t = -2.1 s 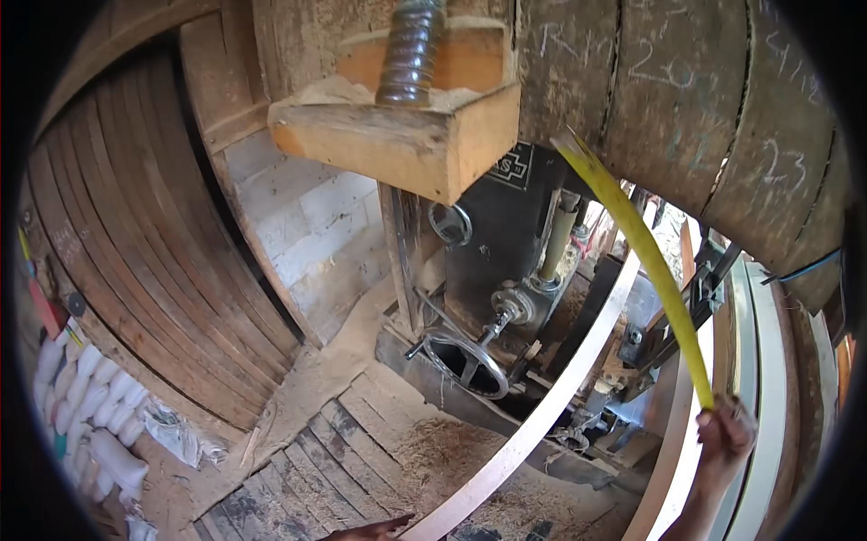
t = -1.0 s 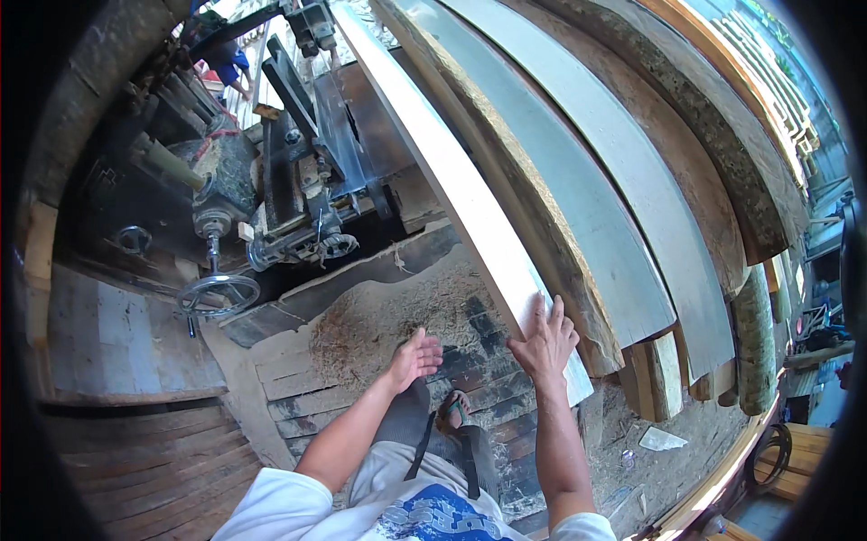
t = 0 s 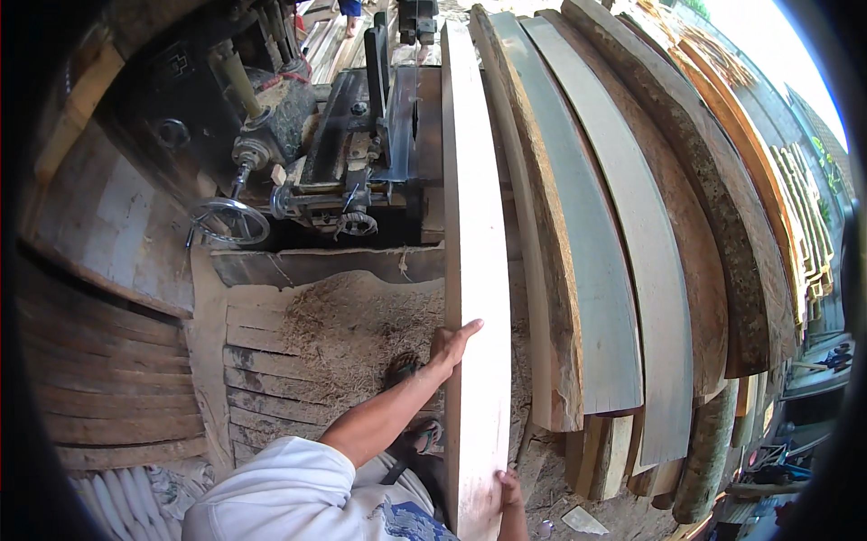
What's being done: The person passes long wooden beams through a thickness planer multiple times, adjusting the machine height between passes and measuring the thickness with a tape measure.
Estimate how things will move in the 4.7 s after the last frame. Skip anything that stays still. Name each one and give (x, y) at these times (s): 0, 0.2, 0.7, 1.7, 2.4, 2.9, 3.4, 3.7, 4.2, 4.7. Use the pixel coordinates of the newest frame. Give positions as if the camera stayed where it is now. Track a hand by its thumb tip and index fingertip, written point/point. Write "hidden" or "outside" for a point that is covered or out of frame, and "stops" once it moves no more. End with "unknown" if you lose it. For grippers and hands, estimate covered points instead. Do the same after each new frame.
thick pale wooden beam: (477, 257) (494, 259) (491, 360) (489, 188) (467, 162) (467, 162) (467, 162) (467, 162) (467, 162) (497, 365)
left hand: (482, 326)/(469, 335) (506, 312)/(472, 297) (461, 441)/(447, 412) (365, 275)/(359, 267) (380, 229)/(366, 228) (345, 225)/(347, 228) (337, 230)/(350, 231) (339, 228)/(353, 230) (370, 215)/(357, 202) (467, 462)/(443, 429)
right hand: (500, 475)/(489, 463) (509, 439)/(483, 435) (489, 484)/(497, 452) (493, 370)/(518, 351) (391, 259)/(390, 268) (393, 204)/(398, 206) (351, 233)/(363, 241) (349, 231)/(365, 240) (368, 265)/(388, 257) (498, 449)/(488, 423)

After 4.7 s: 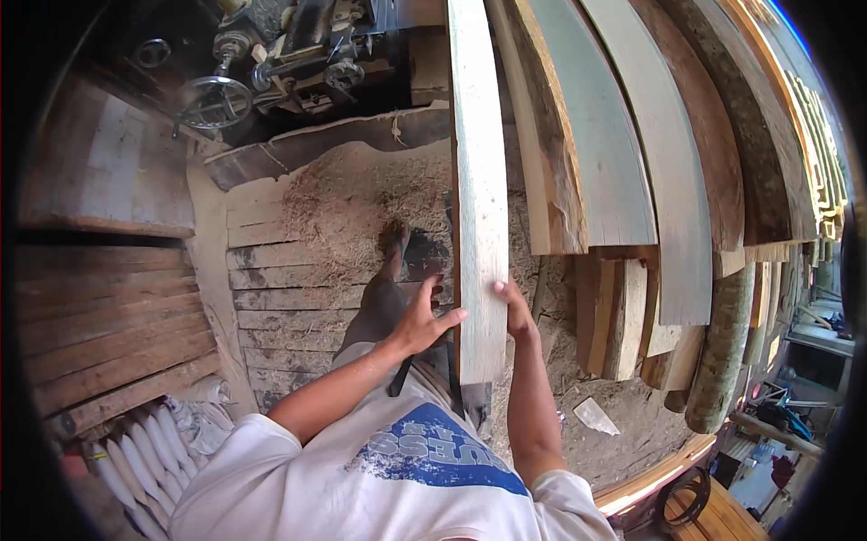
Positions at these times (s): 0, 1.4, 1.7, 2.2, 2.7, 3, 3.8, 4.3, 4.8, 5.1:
thick pale wooden beam: (481, 169) (449, 497) (431, 522) (420, 498) (406, 447) (391, 399) (374, 140) (368, 31) outside outside
left hand: (460, 303)/(435, 270) (439, 524)/(455, 506) outside/(446, 521) outside/(437, 522) (444, 531)/(435, 501) (439, 519)/(429, 480) (420, 378)/(408, 333) (392, 184)/(393, 170) (380, 56)/(391, 66) (377, 79)/(384, 89)
right hand: (495, 287)/(485, 264) (483, 494)/(465, 480) (449, 522)/(456, 493) (447, 501)/(448, 473) (447, 480)/(443, 460) (447, 445)/(442, 426) (426, 241)/(420, 240) (441, 223)/(437, 197) (428, 100)/(429, 106) (416, 38)/(415, 56)

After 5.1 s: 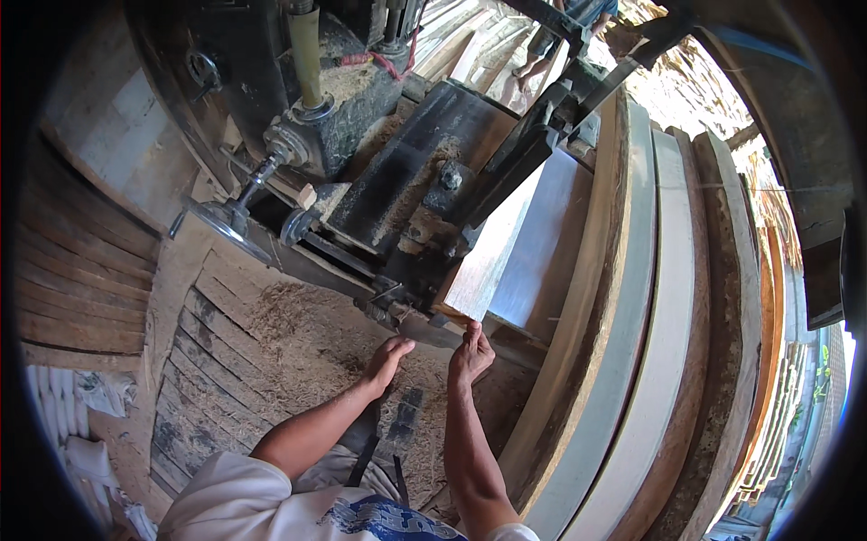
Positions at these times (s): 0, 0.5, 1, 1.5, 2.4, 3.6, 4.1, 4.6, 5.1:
thick pale wooden beam: (504, 223) (522, 159) (522, 159) (522, 159) outside (332, 529) (364, 480) (410, 390) (453, 298)
left hand: (413, 345)/(413, 344) (410, 384)/(405, 386) (420, 317)/(403, 313) (473, 333)/(451, 314) outside outside outside outside/(320, 531) (346, 524)/(350, 475)
right hand: (478, 322)/(465, 331) (419, 423)/(438, 422) (401, 477)/(422, 473) outside/(379, 539) outside outside (342, 524)/(337, 507) (372, 463)/(368, 449) (424, 368)/(413, 358)

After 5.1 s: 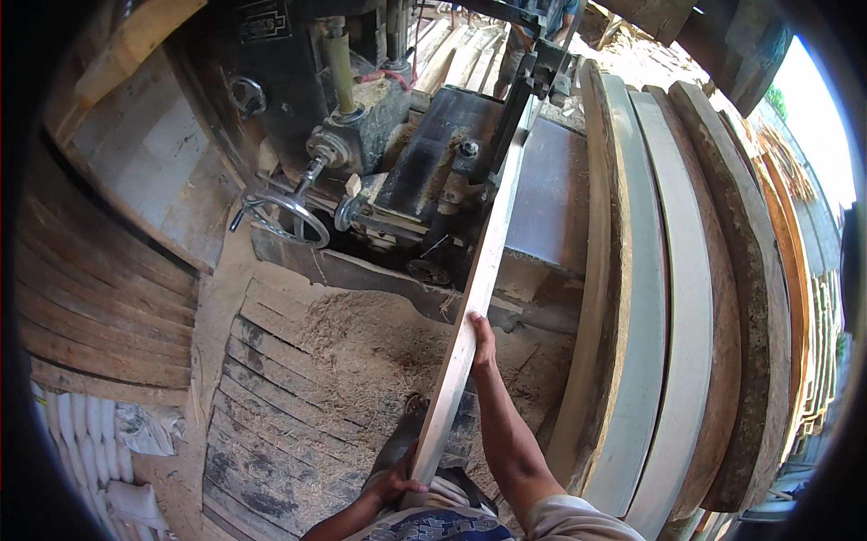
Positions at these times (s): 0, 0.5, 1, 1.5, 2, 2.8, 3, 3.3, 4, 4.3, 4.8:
thick pale wooden beam: (490, 250) (499, 222) (499, 205) (511, 147) (511, 147) hidden hidden hidden hidden hidden hidden
bark-edged wooden plank: (606, 270) (606, 270) (606, 270) (606, 270) (603, 258) (560, 311) (542, 337) (548, 363) (561, 364) (586, 324) (569, 261)
left hand: (424, 496)/(421, 447) (457, 390)/(459, 352) (472, 256)/(461, 257) (451, 400)/(442, 396) (369, 368)/(361, 371) (498, 429)/(512, 442) (453, 464)/(458, 468) (474, 510)/(469, 504) (491, 503)/(482, 500) (479, 408)/(463, 397) (463, 241)/(448, 249)
right hand: (477, 317)/(465, 316) (462, 404)/(472, 357) (480, 300)/(485, 298) (455, 330)/(455, 327) (583, 398)/(616, 384) (529, 414)/(554, 403) (502, 452)/(517, 433) (524, 465)/(523, 452) (504, 524)/(500, 524) (534, 511)/(531, 512) (440, 278)/(442, 278)

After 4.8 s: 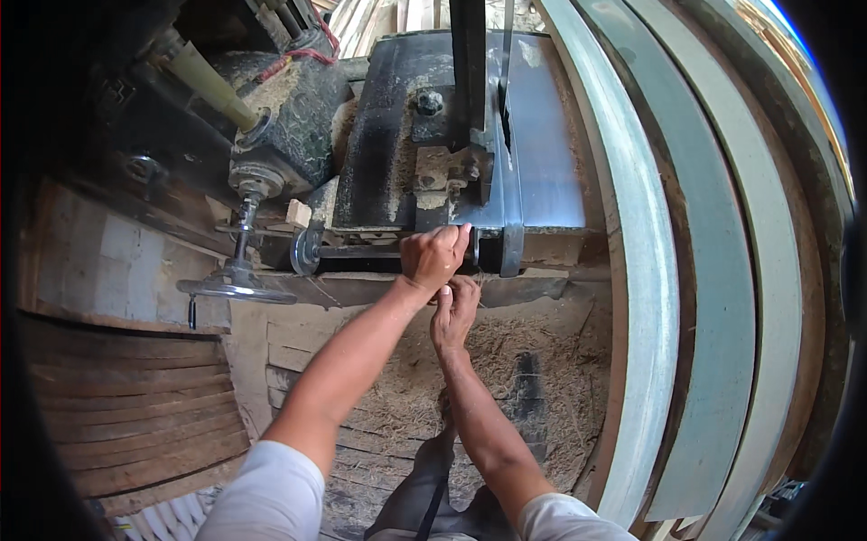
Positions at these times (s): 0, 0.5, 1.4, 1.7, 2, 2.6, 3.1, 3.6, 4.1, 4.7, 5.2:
bark-edged wooden plank: (642, 243) (642, 243) (642, 243) (642, 243) (642, 243) (642, 243) (636, 397) (551, 537) outside hidden outside
small metal fence adjustment handwheel: (436, 281) (393, 280) (384, 291) (392, 293) (395, 289) (407, 289) (392, 288) stops
left hand: (466, 234)/(448, 249) (489, 364)/(478, 365) (403, 285)/(383, 282) (384, 280)/(383, 287) (374, 278)/(371, 284) (396, 258)/(388, 241) (575, 513)/(574, 501) outside outside unknown
right hand: (451, 290)/(454, 288) (333, 360)/(336, 374) (440, 294)/(461, 304) (408, 282)/(418, 289) (386, 296)/(415, 289) (420, 344)/(444, 318) (605, 487)/(641, 458) outside outside unknown

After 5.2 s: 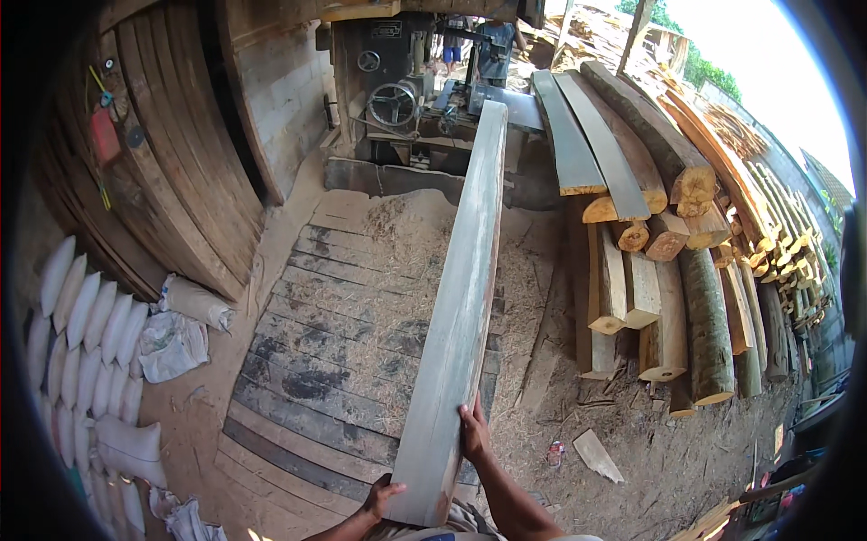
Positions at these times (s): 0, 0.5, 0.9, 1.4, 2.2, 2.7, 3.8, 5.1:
bark-edged wooden plank: (463, 291) (453, 243) (458, 207) (471, 154) (483, 114) (490, 88) (490, 88) hidden
wide grey-green wooden plank: (566, 133) (566, 133) (566, 133) (566, 133) (566, 133) (566, 133) (566, 154) (510, 218)
left hand: (403, 483)/(411, 475) (404, 458)/(396, 449) (426, 389)/(416, 389) (452, 266)/(442, 275) (480, 145)/(473, 159) (513, 163)/(506, 169) (551, 196)/(545, 218) (474, 345)/(464, 358)
right hand: (464, 406)/(475, 392) (444, 378)/(459, 367) (462, 320)/(472, 314) (478, 233)/(485, 234) (492, 170)/(495, 167) (491, 126)/(491, 131) (596, 203)/(605, 202) (532, 287)/(539, 287)

